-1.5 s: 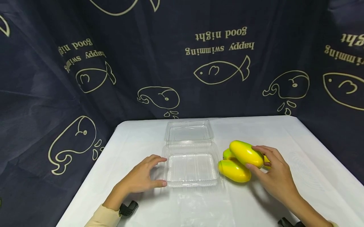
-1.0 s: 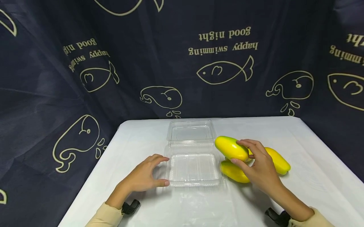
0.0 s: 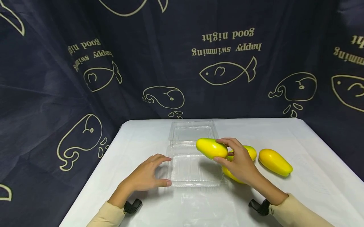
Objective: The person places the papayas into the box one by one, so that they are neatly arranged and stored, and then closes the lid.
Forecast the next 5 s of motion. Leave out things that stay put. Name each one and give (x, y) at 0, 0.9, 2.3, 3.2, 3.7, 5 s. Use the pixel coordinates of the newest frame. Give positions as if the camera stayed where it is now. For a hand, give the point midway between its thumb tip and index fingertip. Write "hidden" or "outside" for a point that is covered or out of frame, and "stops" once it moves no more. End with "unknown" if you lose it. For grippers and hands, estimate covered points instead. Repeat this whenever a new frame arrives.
yellow-green papaya: (212, 149) (193, 151) (184, 170) stops
right hand: (216, 150) (197, 151) (186, 170) (187, 167) (193, 163) (233, 161)

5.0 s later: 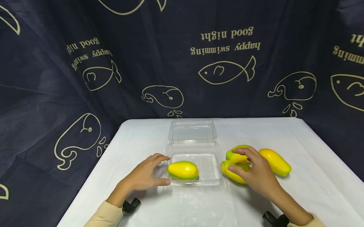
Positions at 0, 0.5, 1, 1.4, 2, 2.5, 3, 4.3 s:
yellow-green papaya: (236, 172) (236, 172) (237, 170) (237, 170) (238, 171) (241, 172) (246, 166) (222, 151)
right hand: (232, 161) (235, 167) (237, 171) (236, 173) (239, 173) (242, 175) (248, 168) (224, 153)

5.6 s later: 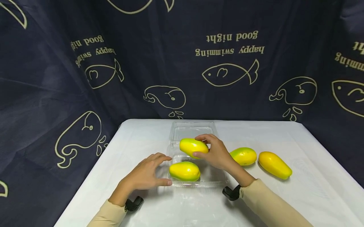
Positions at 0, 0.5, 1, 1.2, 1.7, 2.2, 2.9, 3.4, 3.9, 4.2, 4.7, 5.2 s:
yellow-green papaya: (194, 148) (189, 150) (185, 152) stops
right hand: (195, 148) (190, 149) (185, 151) (184, 152) (184, 153) (184, 153) (185, 153) (191, 146) (203, 141) (209, 138) (223, 138) (235, 144)

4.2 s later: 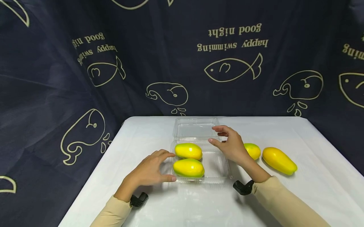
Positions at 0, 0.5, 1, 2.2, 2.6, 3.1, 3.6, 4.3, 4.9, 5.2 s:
yellow-green papaya: (250, 151) (250, 151) (250, 151) (244, 151) (243, 151) (244, 152) (244, 150) (243, 139) (233, 137) (227, 137)
right hand: (212, 135) (226, 134) (238, 141) (241, 153) (240, 153) (241, 153) (242, 151) (242, 140) (231, 136) (225, 136)

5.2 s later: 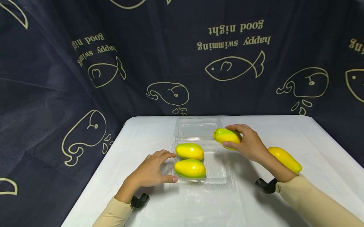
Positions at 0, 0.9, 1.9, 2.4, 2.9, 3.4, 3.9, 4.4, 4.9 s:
yellow-green papaya: (228, 138) (212, 145) (212, 149) stops
right hand: (226, 136) (209, 144) (209, 148) (212, 149) (212, 149) (212, 149) (215, 146) (227, 146) (240, 144)

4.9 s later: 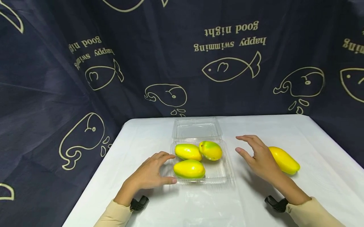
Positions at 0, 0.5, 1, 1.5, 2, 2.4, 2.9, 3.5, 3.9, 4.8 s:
orange-yellow papaya: (283, 160) (283, 160) (283, 160) (283, 160) (279, 156) (278, 155) (278, 155) (279, 155) (279, 156) (265, 152)
right hand: (238, 144) (251, 147) (263, 152) (272, 155) (276, 158) (275, 157) (276, 155) (278, 154) (278, 152) (265, 149)

